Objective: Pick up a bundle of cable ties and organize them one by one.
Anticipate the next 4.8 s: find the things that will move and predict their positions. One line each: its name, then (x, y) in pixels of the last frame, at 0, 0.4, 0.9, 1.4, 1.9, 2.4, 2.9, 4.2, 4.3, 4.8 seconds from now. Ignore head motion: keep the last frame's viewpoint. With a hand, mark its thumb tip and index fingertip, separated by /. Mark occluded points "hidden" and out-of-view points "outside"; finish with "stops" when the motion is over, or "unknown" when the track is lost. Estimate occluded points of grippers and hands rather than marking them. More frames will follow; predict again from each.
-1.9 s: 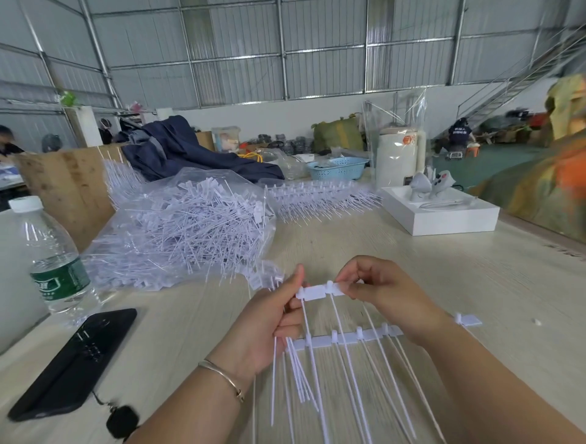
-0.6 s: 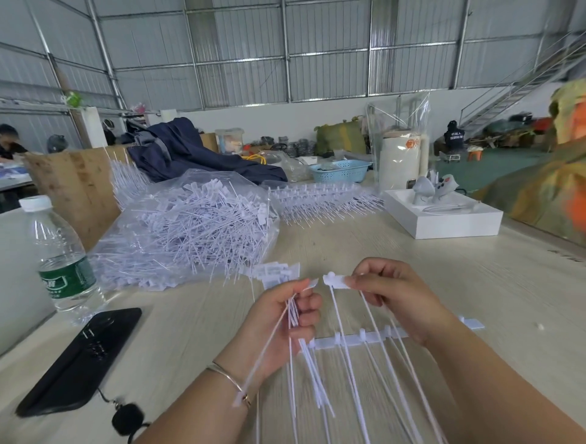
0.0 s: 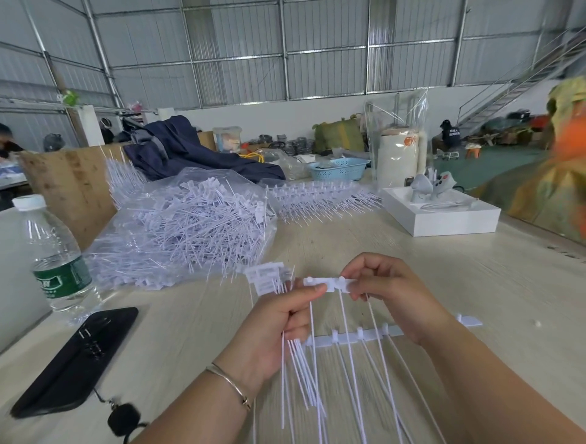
bunch of white tag cable ties: (279, 302) (276, 303) (284, 304) (298, 315) (280, 316) (284, 310) (290, 310) (290, 312) (290, 312) (280, 305)
short strip of white cable ties: (339, 288) (328, 287) (328, 288) (330, 290) (340, 277) (327, 285) (327, 287) (330, 280) (331, 282) (377, 265)
left hand: (333, 295)/(312, 294) (314, 281)/(294, 296) (313, 280)/(304, 302) (335, 286)/(328, 302) (304, 268)/(286, 288) (319, 287)/(292, 301) (329, 282)/(319, 297) (321, 282)/(324, 302) (321, 284)/(327, 297) (315, 281)/(294, 290)
right hand: (346, 290)/(341, 282) (338, 283)/(341, 285) (333, 283)/(334, 295) (332, 288)/(333, 293) (354, 281)/(338, 278) (340, 287)/(338, 284) (328, 289)/(331, 302) (342, 271)/(339, 279) (341, 274)/(340, 280) (378, 258)/(379, 262)

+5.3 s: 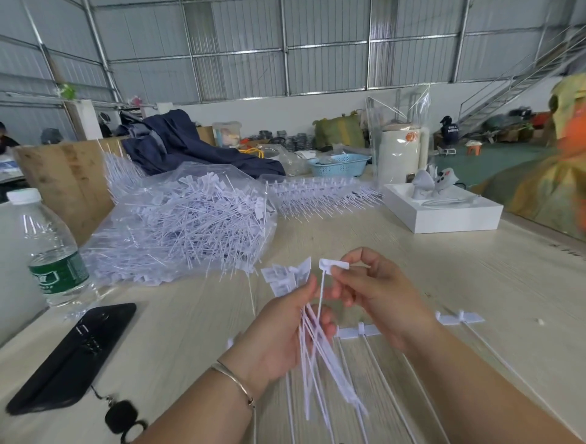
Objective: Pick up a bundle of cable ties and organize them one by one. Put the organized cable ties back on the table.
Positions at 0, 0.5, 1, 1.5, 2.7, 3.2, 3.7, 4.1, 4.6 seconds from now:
bunch of white tag cable ties: (302, 316) (275, 297) (293, 240) hidden hidden hidden hidden hidden hidden
long strip of white cable ties: (366, 332) (366, 332) (366, 332) (366, 332) (357, 340) (368, 284) (379, 298) (378, 300) (372, 299)
left hand: (320, 271)/(338, 298) (285, 246)/(286, 280) (301, 253)/(317, 268) (187, 239)/(184, 216) (235, 226)/(224, 203) (304, 280)/(309, 291) (301, 295)/(307, 299) (308, 293)/(309, 300) (316, 293)/(315, 291)
right hand: (332, 269)/(340, 269) (289, 363)/(285, 367) (315, 311)/(301, 307) (329, 285)/(319, 292) (346, 346)/(347, 337) (375, 282)/(344, 276) (344, 279)/(331, 274) (336, 285)/(345, 296) (332, 284)/(364, 298)

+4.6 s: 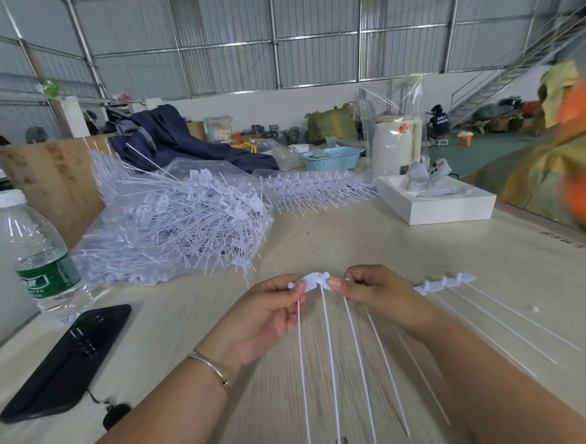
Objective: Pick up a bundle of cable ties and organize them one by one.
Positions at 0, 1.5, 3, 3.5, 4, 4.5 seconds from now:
long strip of white cable ties: (371, 293) (375, 310) (364, 294) (364, 308) (370, 295) (373, 286)
bunch of white tag cable ties: hidden hidden (262, 320) (286, 329) (253, 307) (251, 300)
left hand: (314, 288)/(312, 287) (310, 310)/(305, 312) (305, 294)/(279, 297) (334, 283)/(335, 306) (288, 255)/(268, 278) (275, 249)/(282, 274)
right hand: (329, 279)/(362, 292) (333, 311)/(336, 311) (329, 282)/(331, 283) (316, 286)/(331, 314) (343, 255)/(347, 277) (344, 255)/(357, 274)

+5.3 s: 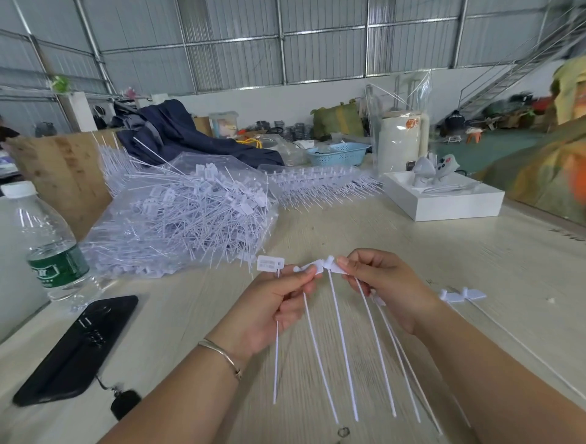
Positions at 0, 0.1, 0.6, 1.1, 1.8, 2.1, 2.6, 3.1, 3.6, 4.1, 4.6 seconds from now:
long strip of white cable ties: (371, 291) (370, 292) (386, 301) (385, 291) (366, 290) (360, 294) (358, 295) (361, 282) (361, 287) (386, 280) (366, 285)
bunch of white tag cable ties: (277, 307) (276, 307) (279, 316) (284, 308) (282, 307) (289, 311) (300, 324) (278, 306) (277, 303) (265, 301) (275, 308)
left hand: (318, 271)/(319, 277) (316, 270)/(319, 276) (318, 307)/(298, 305) (312, 267)/(306, 286) (318, 270)/(304, 277) (324, 268)/(307, 281) (334, 266)/(338, 309) (317, 267)/(306, 283) (317, 277)/(302, 286) (312, 294)/(276, 278) (302, 256)/(297, 285)
right hand: (338, 256)/(351, 281) (339, 261)/(347, 277) (348, 291)/(364, 299) (352, 275)/(351, 277) (337, 274)/(348, 286) (332, 273)/(346, 297) (326, 276)/(337, 297) (334, 270)/(337, 274) (340, 277)/(336, 270) (357, 268)/(349, 268) (356, 284)/(339, 284)

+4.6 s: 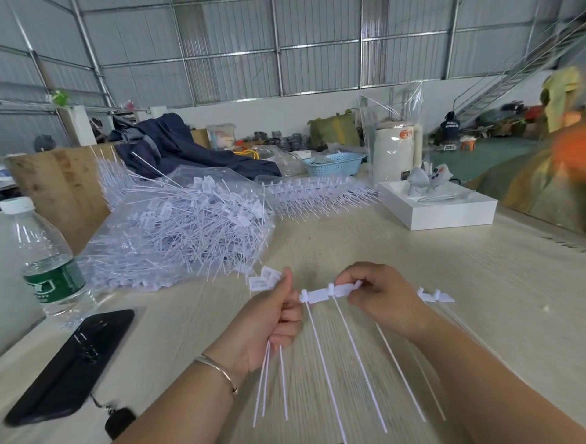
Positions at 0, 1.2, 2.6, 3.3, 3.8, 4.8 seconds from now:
long strip of white cable ties: (362, 296) (358, 318) (354, 293) (369, 282) (352, 293) (348, 307)
bunch of white tag cable ties: (271, 320) (293, 341) (281, 317) (281, 317) (277, 315) (298, 329)
left hand: (298, 268)/(294, 297) (338, 303)/(328, 324) (319, 285)/(316, 298) (327, 310)/(293, 300) (319, 280)/(301, 296) (333, 285)/(322, 317)
right hand: (352, 295)/(335, 295) (329, 306)/(338, 318) (337, 280)/(335, 276) (350, 272)/(352, 266) (346, 287)/(344, 279) (323, 296)/(334, 294)

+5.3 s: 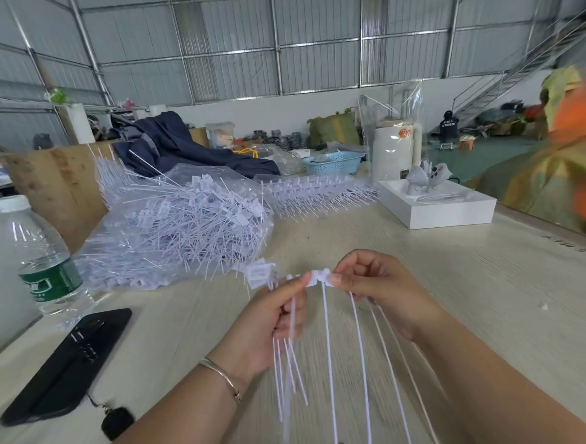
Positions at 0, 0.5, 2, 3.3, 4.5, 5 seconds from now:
long strip of white cable ties: (346, 288) (346, 287) (350, 303) (342, 301) (339, 279) (348, 293)
bunch of white tag cable ties: (277, 316) (277, 315) (278, 321) (288, 323) (274, 310) (279, 311)
left hand: (320, 277)/(296, 294) (317, 289)/(321, 294) (304, 272)/(308, 305) (324, 289)/(319, 309) (312, 269)/(287, 295) (322, 290)/(318, 300)
right hand: (332, 280)/(336, 279) (332, 279)/(329, 276) (328, 287)/(339, 297) (322, 288)/(340, 307) (328, 275)/(349, 284) (345, 292)/(339, 286)

